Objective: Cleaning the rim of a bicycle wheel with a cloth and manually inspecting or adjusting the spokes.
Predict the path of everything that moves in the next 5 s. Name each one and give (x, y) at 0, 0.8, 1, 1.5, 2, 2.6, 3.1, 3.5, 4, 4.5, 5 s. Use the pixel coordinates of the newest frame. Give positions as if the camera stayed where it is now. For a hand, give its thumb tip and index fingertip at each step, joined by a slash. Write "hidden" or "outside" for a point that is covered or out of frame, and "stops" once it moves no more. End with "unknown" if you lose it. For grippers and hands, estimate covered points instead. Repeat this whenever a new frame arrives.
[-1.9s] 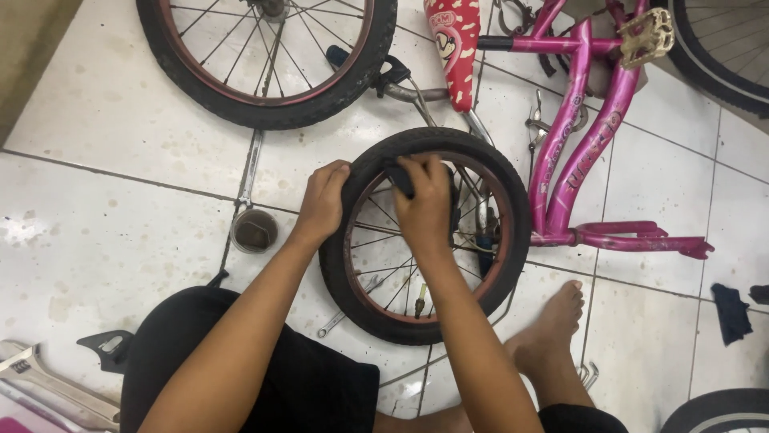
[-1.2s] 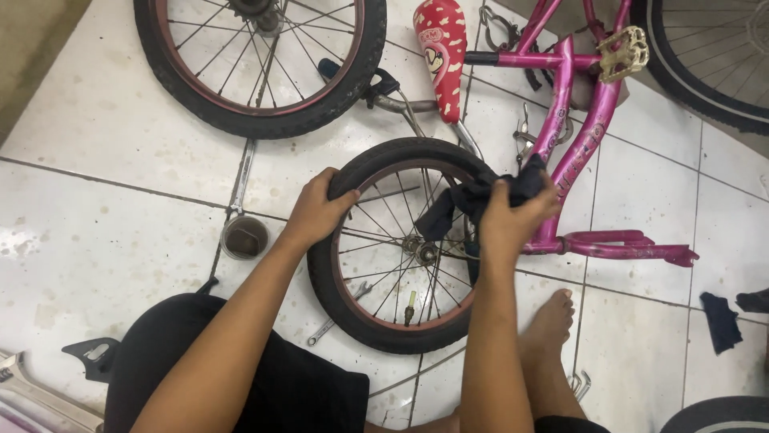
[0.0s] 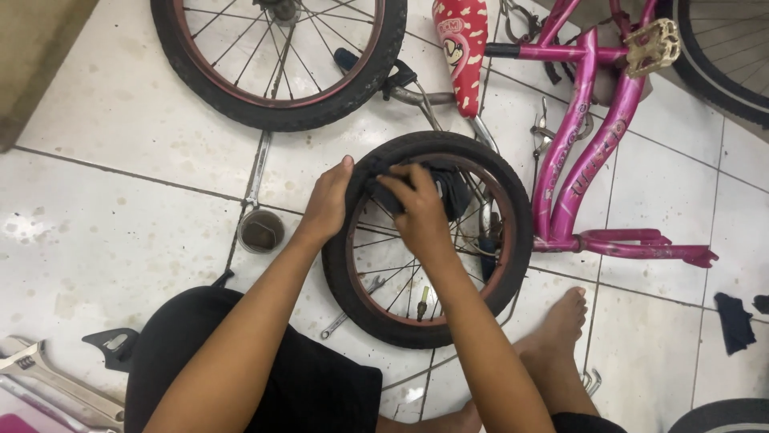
dark cleaning cloth: (437, 192) (431, 189) (431, 188) (382, 135) (169, 142) (167, 144) (155, 177) stops
left hand: (346, 161)/(366, 182) (346, 153)/(371, 175) (346, 153)/(364, 170) (357, 155)/(342, 90) (149, 132)/(135, 110) (168, 145)/(120, 116) (352, 171)/(355, 134) (440, 277)/(454, 228) (429, 259)/(452, 219) (353, 212)/(367, 183) (227, 257)/(254, 210)
right hand: (399, 206)/(380, 181) (399, 203)/(377, 193) (393, 214)/(370, 197) (379, 144)/(387, 118) (174, 155)/(167, 126) (199, 166)/(196, 145) (352, 175)/(352, 162) (482, 266)/(477, 234) (439, 260)/(455, 237) (390, 234)/(394, 223) (283, 225)/(287, 220)

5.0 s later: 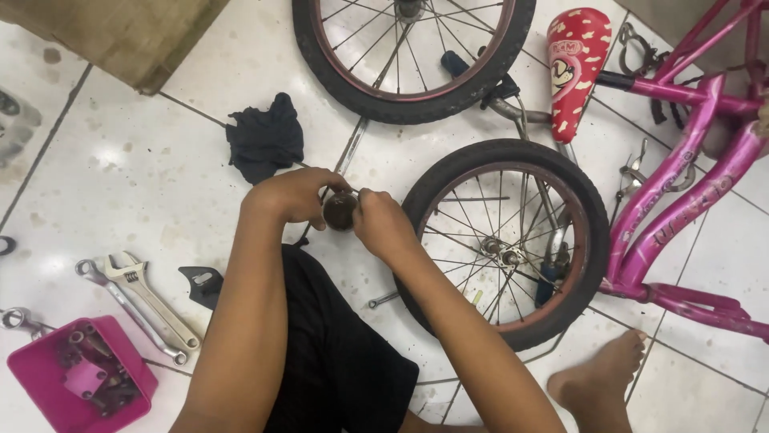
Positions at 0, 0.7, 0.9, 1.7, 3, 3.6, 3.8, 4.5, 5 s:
small cup of brown liquid: (340, 210) (464, 278) (512, 331) (516, 355) (513, 343) stops
left hand: (314, 228)/(343, 191) (460, 329)/(493, 260) (510, 377)/(542, 312) (520, 380)/(537, 346) (530, 380)/(536, 334) (526, 375)/(533, 333) (526, 381)/(534, 336) (529, 384)/(538, 342) (520, 374)/(534, 340)
right hand: (363, 210)/(365, 205) (497, 269)/(492, 276) (550, 326)/(533, 329) (503, 368)/(515, 339) (526, 369)/(518, 359) (541, 380)/(522, 352) (526, 375)/(518, 355) (520, 368)/(518, 366) (524, 370)/(521, 368)

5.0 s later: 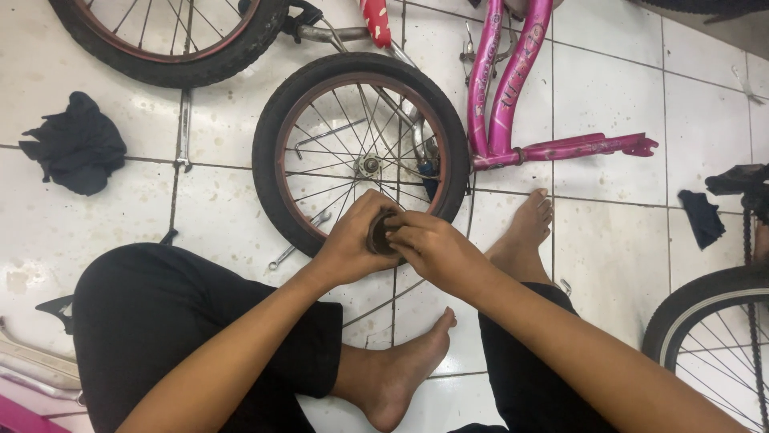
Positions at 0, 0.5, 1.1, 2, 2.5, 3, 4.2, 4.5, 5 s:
small cup of brown liquid: (383, 233) (384, 234) (383, 231) (383, 231) (383, 232) (380, 230) (377, 220) (330, 185) (176, 134)
left hand: (402, 255)/(399, 217) (405, 256)/(400, 219) (400, 256)/(399, 217) (399, 254)/(400, 215) (399, 253)/(399, 213) (402, 255)/(399, 214) (394, 247)/(391, 202) (360, 207)/(346, 167) (222, 154)/(183, 111)
right hand: (391, 244)/(388, 243) (389, 246)/(388, 247) (393, 247)/(388, 243) (394, 239)/(389, 246) (395, 238)/(393, 244) (392, 237)/(381, 233) (391, 227)/(388, 222) (350, 188)/(346, 179) (206, 133)/(192, 126)

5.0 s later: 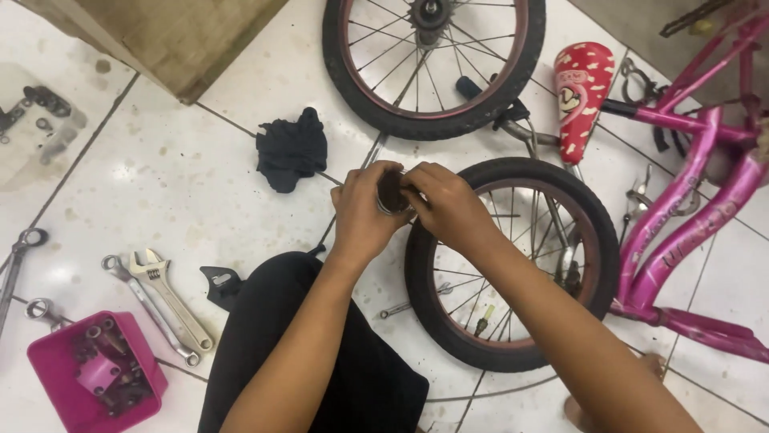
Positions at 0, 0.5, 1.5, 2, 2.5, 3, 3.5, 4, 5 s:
left hand: (412, 217)/(399, 170) (389, 220)/(387, 184) (493, 205)/(478, 163) (489, 199)/(459, 176) (488, 195)/(459, 177) (492, 198)/(461, 175) (494, 199)/(463, 175) (486, 191)/(460, 176) (485, 186)/(460, 177)
right hand: (407, 195)/(403, 186) (397, 202)/(392, 192) (574, 210)/(587, 203) (546, 190)/(555, 185) (579, 224)/(586, 218) (537, 189)/(538, 182) (567, 210)/(570, 203) (533, 192)/(535, 185) (502, 186)/(503, 180)

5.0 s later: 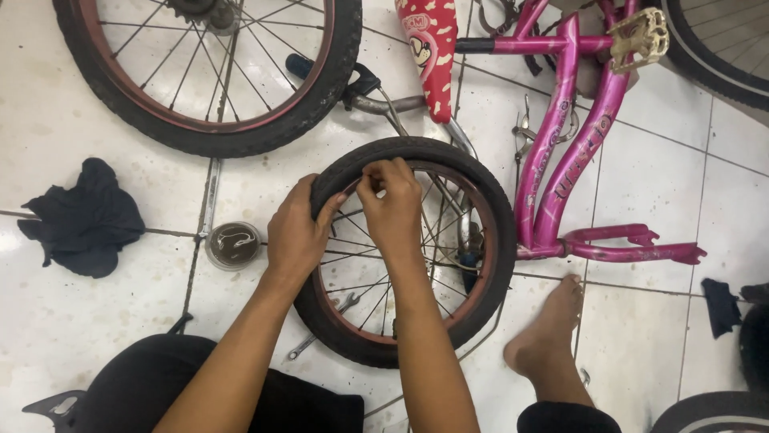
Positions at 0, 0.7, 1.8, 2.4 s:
left hand: (344, 189)/(319, 182) (339, 187)/(319, 181) (309, 178)/(323, 180) (310, 174)/(326, 177)
right hand: (367, 178)/(364, 173) (384, 175)/(383, 167) (398, 170)/(398, 165) (376, 179)/(371, 178)

